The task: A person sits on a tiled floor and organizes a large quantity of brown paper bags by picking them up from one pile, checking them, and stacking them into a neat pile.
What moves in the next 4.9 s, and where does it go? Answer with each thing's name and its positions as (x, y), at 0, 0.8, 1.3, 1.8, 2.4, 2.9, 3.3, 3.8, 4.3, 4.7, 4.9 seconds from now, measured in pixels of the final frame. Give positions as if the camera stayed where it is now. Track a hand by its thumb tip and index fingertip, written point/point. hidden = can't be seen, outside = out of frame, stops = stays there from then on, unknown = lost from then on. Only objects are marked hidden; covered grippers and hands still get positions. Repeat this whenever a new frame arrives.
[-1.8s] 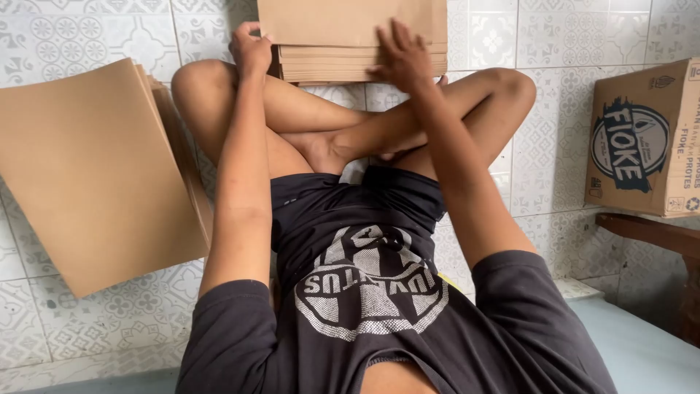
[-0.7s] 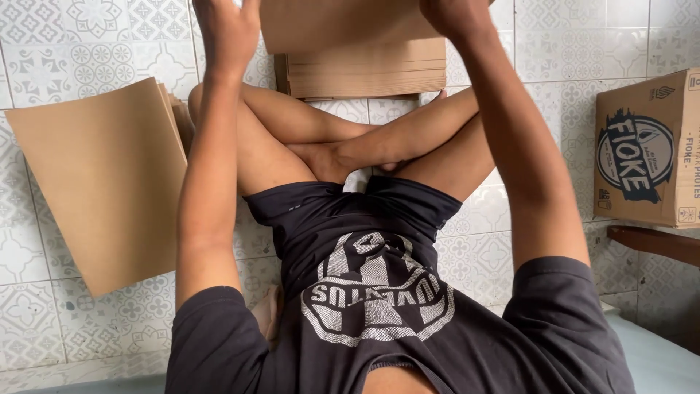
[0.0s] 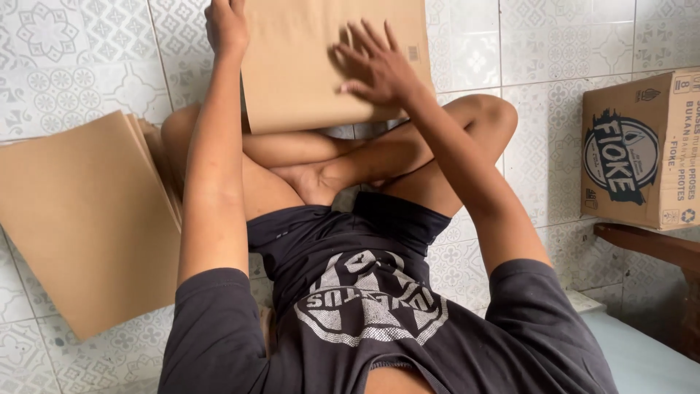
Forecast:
brown paper bag: (334, 49) (336, 44) (331, 65) (334, 79) (335, 81) (335, 76) (331, 73) (334, 70) (335, 77) (335, 74) (339, 73)
left hand: outside (289, 78)/(272, 46) (285, 116)/(283, 77) (288, 104)/(281, 85) (287, 100)/(292, 91) (277, 99)/(274, 96) (268, 97)/(268, 92) (269, 103)/(271, 98) (266, 97)/(267, 93) (262, 96)/(259, 94) (269, 95)/(265, 94)
right hand: (342, 86)/(336, 37) (353, 104)/(330, 60) (381, 111)/(380, 72) (371, 109)/(379, 76) (371, 106)/(374, 83) (380, 96)/(378, 85) (370, 98)/(366, 80) (294, 103)/(292, 97) (409, 95)/(410, 98) (447, 76)/(435, 68) (387, 99)/(388, 73)

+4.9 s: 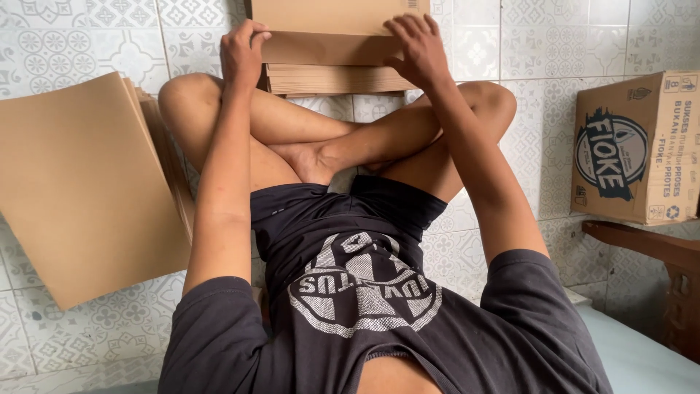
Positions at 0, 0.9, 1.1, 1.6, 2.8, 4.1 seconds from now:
brown paper bag: (340, 15) outside outside outside (338, 24) (336, 20)
left hand: (265, 33)/(262, 30) (296, 23)/(296, 27) (282, 28)/(280, 39) (299, 34)/(314, 15) (311, 44)/(311, 22) (256, 48)/(246, 29)
right hand: (386, 52)/(389, 21) (384, 26)/(382, 22) (390, 27)/(383, 23) (373, 34)/(374, 11) (357, 55)/(367, 21) (356, 57)/(369, 22)

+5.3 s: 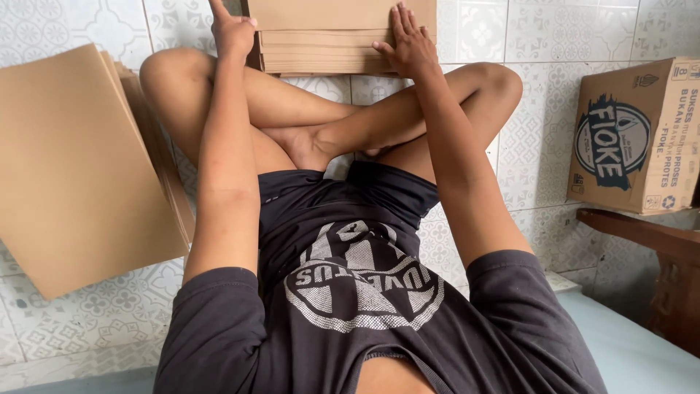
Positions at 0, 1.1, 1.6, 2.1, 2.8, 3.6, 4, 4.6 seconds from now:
brown paper bag: (341, 12) outside (239, 66) (137, 175) (132, 183) (75, 177) stops
left hand: (245, 25)/outside outside (135, 81)/(116, 70) (69, 196)/(30, 190) (60, 205)/(28, 197) outside (286, 27)/(258, 8) (276, 37)/(256, 5)
right hand: (371, 42)/(394, 6) outside (308, 31)/outside (175, 162)/(164, 110) (170, 182)/(157, 143) (430, 16)/outside (422, 17)/(437, 16) (410, 38)/(436, 12)

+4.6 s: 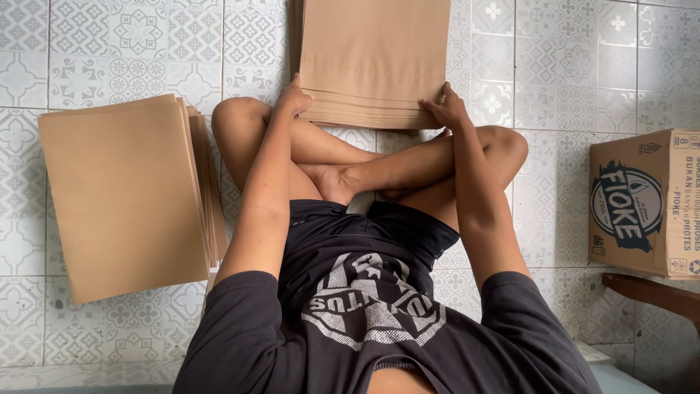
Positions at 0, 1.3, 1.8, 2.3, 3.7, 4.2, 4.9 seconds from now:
brown paper bag: (374, 35) (378, 63) (378, 58) (373, 59) (367, 66) (365, 64) (369, 61)
left hand: (308, 97)/(295, 73) (314, 89)/(310, 80) (313, 88)/(305, 75) (307, 93)/(307, 77) (301, 90)/(298, 78) (296, 89)/(297, 83) (291, 93)/(292, 88)
right hand: (422, 102)/(445, 83) (417, 97)/(435, 75) (434, 89)/(449, 77) (436, 92)/(437, 76) (427, 97)/(434, 77) (427, 101)/(436, 81) (429, 101)/(434, 96)

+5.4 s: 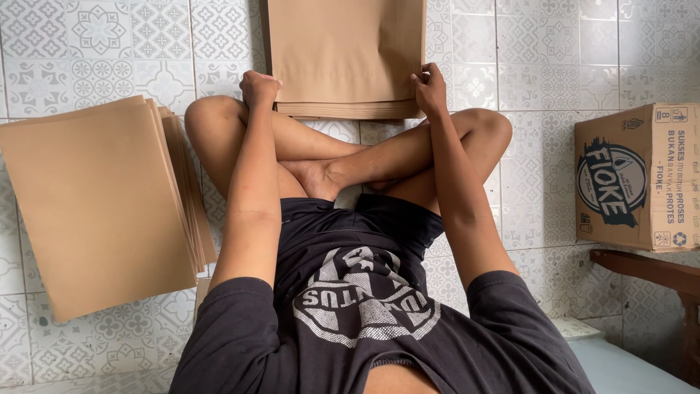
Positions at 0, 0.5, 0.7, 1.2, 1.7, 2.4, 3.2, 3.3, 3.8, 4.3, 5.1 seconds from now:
brown paper bag: (347, 42) (347, 39) (351, 37) (351, 47) (347, 48) (343, 57) (342, 62) (338, 63) (345, 72) (338, 71) (343, 66)
left hand: (275, 85)/(274, 84) (271, 71)/(268, 71) (278, 68)/(270, 63) (286, 86)/(280, 71) (282, 78)/(269, 49) (283, 83)/(262, 41) (273, 76)/(249, 29) (272, 71)/(239, 30) (272, 65)/(281, 67) (274, 67)/(273, 65) (279, 80)/(275, 56)
right hand: (414, 76)/(417, 71) (421, 70)/(423, 68) (423, 68)/(425, 67) (414, 85)/(417, 77) (415, 75)/(418, 54) (412, 82)/(426, 42) (417, 86)/(419, 41) (415, 83)/(431, 35) (429, 75)/(418, 72) (410, 80)/(406, 76) (409, 85)/(409, 62)

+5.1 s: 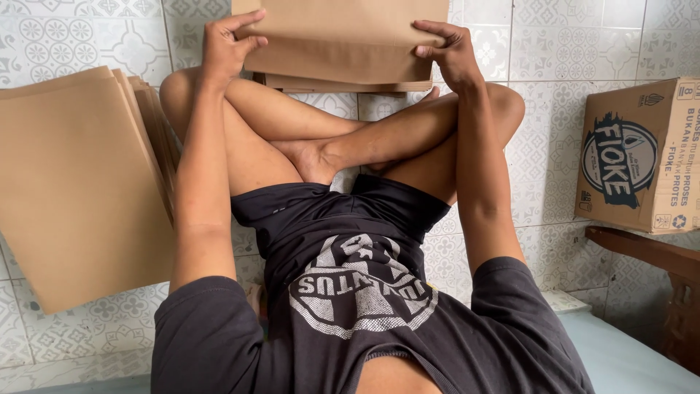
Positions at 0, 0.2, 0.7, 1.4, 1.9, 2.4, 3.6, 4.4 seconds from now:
left hand: (267, 43)/(263, 13) (274, 55)/(266, 7) (266, 31)/(264, 19) (272, 45)/(268, 22) (269, 32)/(261, 23) (281, 39)/(275, 35) (281, 38)/(273, 36) (329, 64)/(334, 29)
right hand: (414, 51)/(415, 24) (418, 37)/(421, 13) (416, 46)/(416, 27) (405, 59)/(406, 32) (402, 51)/(408, 20) (324, 57)/(326, 22) (365, 64)/(371, 30) (358, 67)/(363, 48)

